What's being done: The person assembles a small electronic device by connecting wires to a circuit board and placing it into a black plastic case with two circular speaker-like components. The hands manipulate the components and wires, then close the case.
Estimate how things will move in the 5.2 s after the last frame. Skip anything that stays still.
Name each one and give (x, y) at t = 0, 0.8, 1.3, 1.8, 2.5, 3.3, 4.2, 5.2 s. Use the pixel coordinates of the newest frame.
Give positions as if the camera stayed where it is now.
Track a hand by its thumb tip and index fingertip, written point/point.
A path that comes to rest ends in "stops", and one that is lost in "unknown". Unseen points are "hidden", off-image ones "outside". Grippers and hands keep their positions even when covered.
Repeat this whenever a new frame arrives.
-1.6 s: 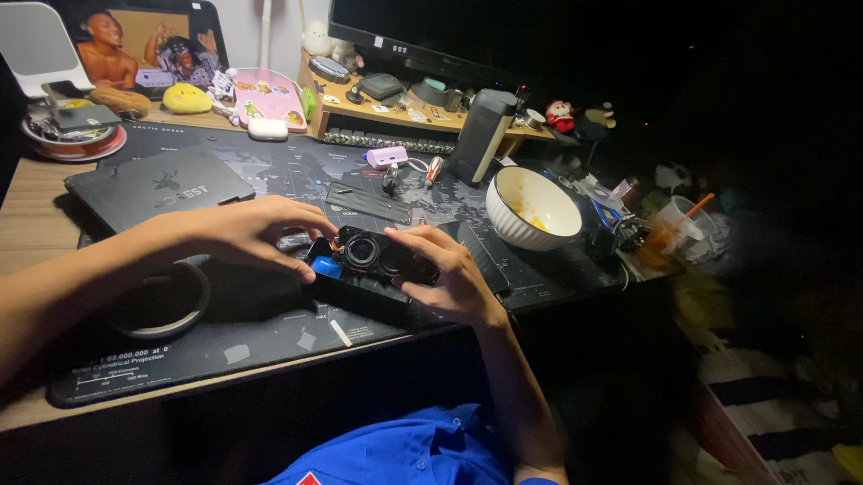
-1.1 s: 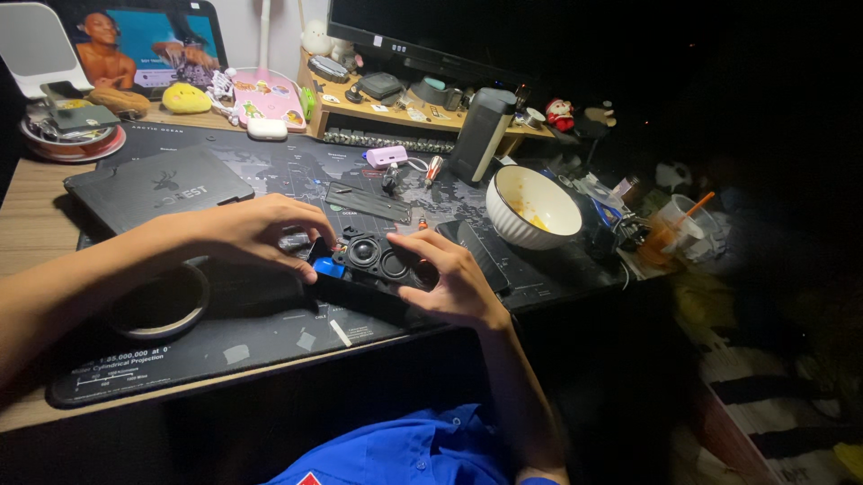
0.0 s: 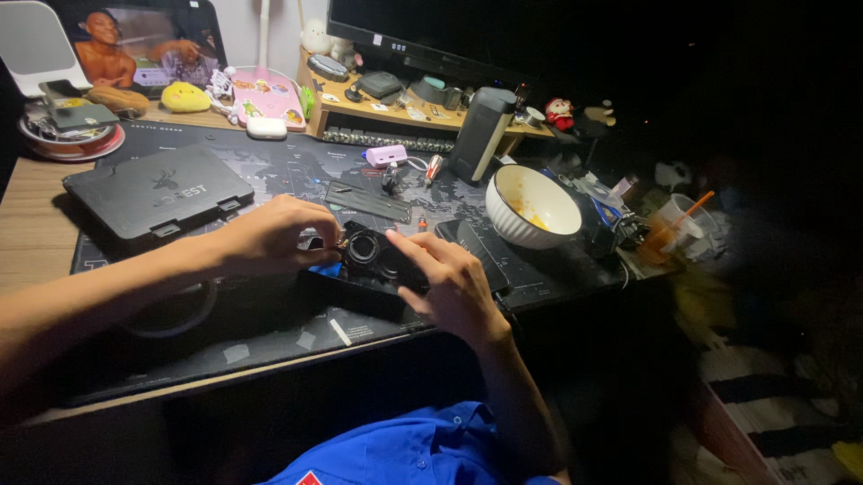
black speaker panel with round drivers: (386, 256) (386, 258) (384, 258) (383, 258) (381, 264) (366, 266) (368, 263) (392, 256)
left hand: (335, 257)/(333, 254) (321, 250)/(330, 248) (322, 253)/(328, 256) (324, 257)/(330, 257) (300, 282)/(326, 258) (312, 280)/(312, 251) (308, 285)/(307, 253) (338, 276)/(352, 247)
right hand: (404, 290)/(387, 233) (402, 288)/(389, 233) (397, 287)/(385, 232) (395, 288)/(383, 233) (391, 294)/(383, 244) (377, 292)/(369, 248) (380, 288)/(372, 238) (405, 278)/(400, 233)

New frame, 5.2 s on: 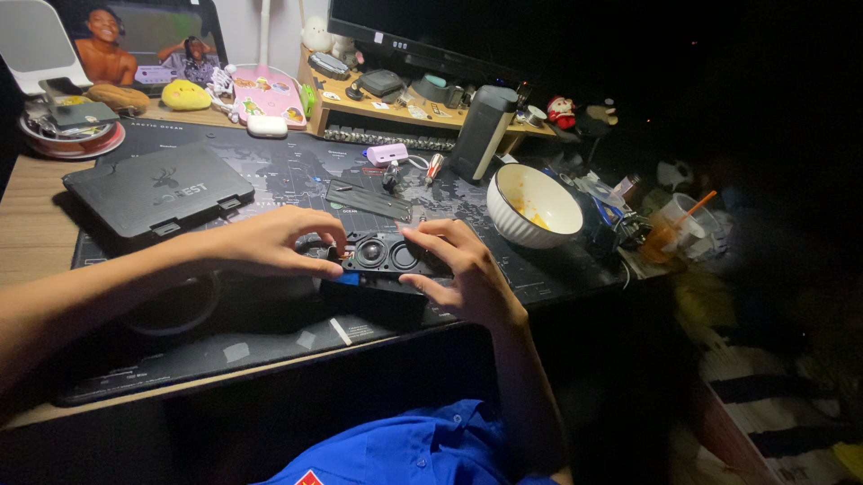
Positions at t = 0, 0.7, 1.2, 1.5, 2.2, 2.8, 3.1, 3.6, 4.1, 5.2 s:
black speaker panel with round drivers: (394, 255) (394, 255) (390, 252) (390, 260) (384, 248) (382, 269) (385, 270) (382, 270) (383, 269) (390, 252)
black plastic speaker case: (374, 287) (373, 286) (373, 286) (373, 286) (373, 286) (373, 286) (373, 286) (374, 289) (374, 288) (375, 261)
left hand: (340, 274)/(354, 245) (341, 259)/(354, 246) (336, 250)/(348, 237) (338, 249)/(348, 241) (332, 244)/(346, 236) (336, 255)/(348, 250) (338, 250)/(343, 250) (325, 288)/(341, 249) (321, 294)/(327, 255) (327, 265)/(351, 208)
right hand: (407, 277)/(402, 231) (397, 278)/(407, 239) (403, 273)/(410, 246) (402, 289)/(409, 257) (418, 245)/(404, 241) (400, 281)/(391, 249) (395, 295)/(387, 250) (393, 294)/(387, 252) (392, 296)/(384, 251) (396, 287)/(394, 230)

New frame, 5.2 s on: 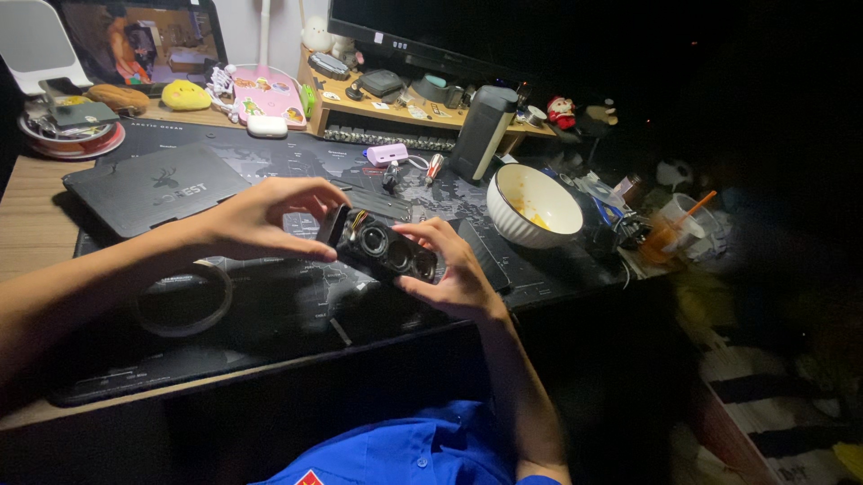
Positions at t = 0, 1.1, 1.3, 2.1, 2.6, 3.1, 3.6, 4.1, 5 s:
black plastic speaker case: (376, 259) (365, 243) (365, 243) (364, 243) (367, 247) stops
left hand: (328, 263)/(352, 206) (338, 228)/(355, 176) (339, 225)/(355, 177) (349, 228)/(363, 188) (339, 226)/(359, 190) (338, 227)/(360, 195) (337, 230)/(356, 198) (338, 224)/(355, 198) (345, 244)/(362, 195)
right hand: (397, 285)/(395, 228) (373, 272)/(387, 224) (372, 272)/(388, 224) (370, 271)/(384, 221) (376, 271)/(386, 220) stops

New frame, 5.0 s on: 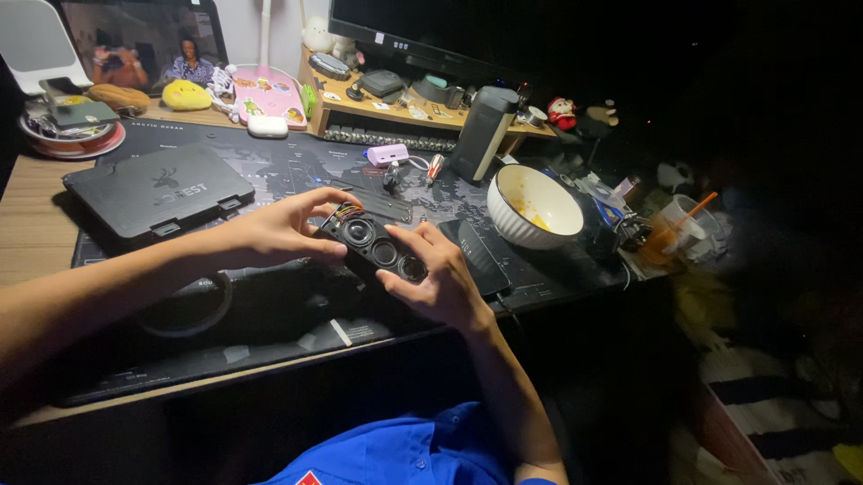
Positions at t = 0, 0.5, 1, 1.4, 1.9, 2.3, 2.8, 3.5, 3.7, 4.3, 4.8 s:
left hand: (347, 244)/(364, 195) (350, 249)/(365, 200) (349, 257)/(366, 205) (353, 237)/(364, 208) (352, 233)/(363, 206) (348, 250)/(358, 201) (342, 257)/(364, 202) (341, 262)/(362, 203) (349, 273)/(364, 214) (350, 264)/(358, 208) (349, 264)/(359, 201)
right hand: (382, 275)/(388, 227) (389, 273)/(389, 225) (390, 271)/(391, 223) (382, 277)/(386, 229) (379, 279)/(386, 230) (383, 269)/(386, 222) (392, 264)/(392, 216) (396, 267)/(395, 219) (367, 262)/(376, 216) (375, 248)/(370, 204) (370, 248)/(367, 203)

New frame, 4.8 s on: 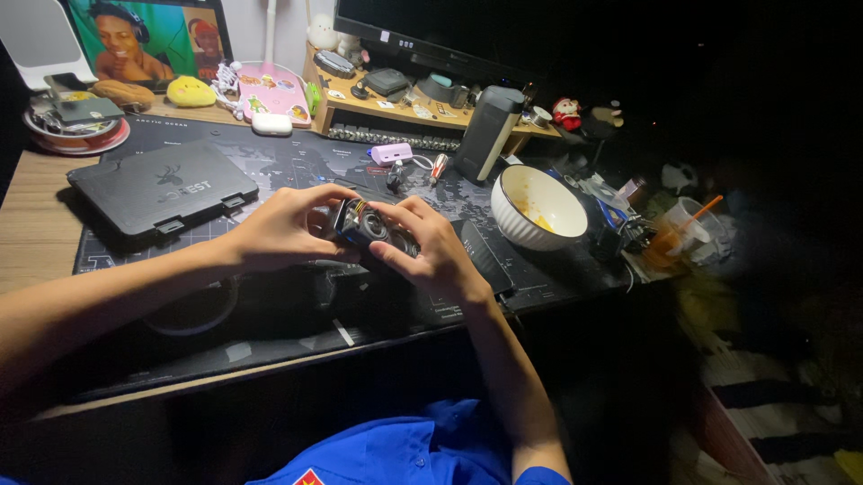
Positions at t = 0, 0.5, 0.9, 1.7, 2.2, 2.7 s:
right hand: (374, 248)/(371, 203) (370, 253)/(371, 202) (376, 260)/(373, 206) (370, 263)/(371, 210) stops

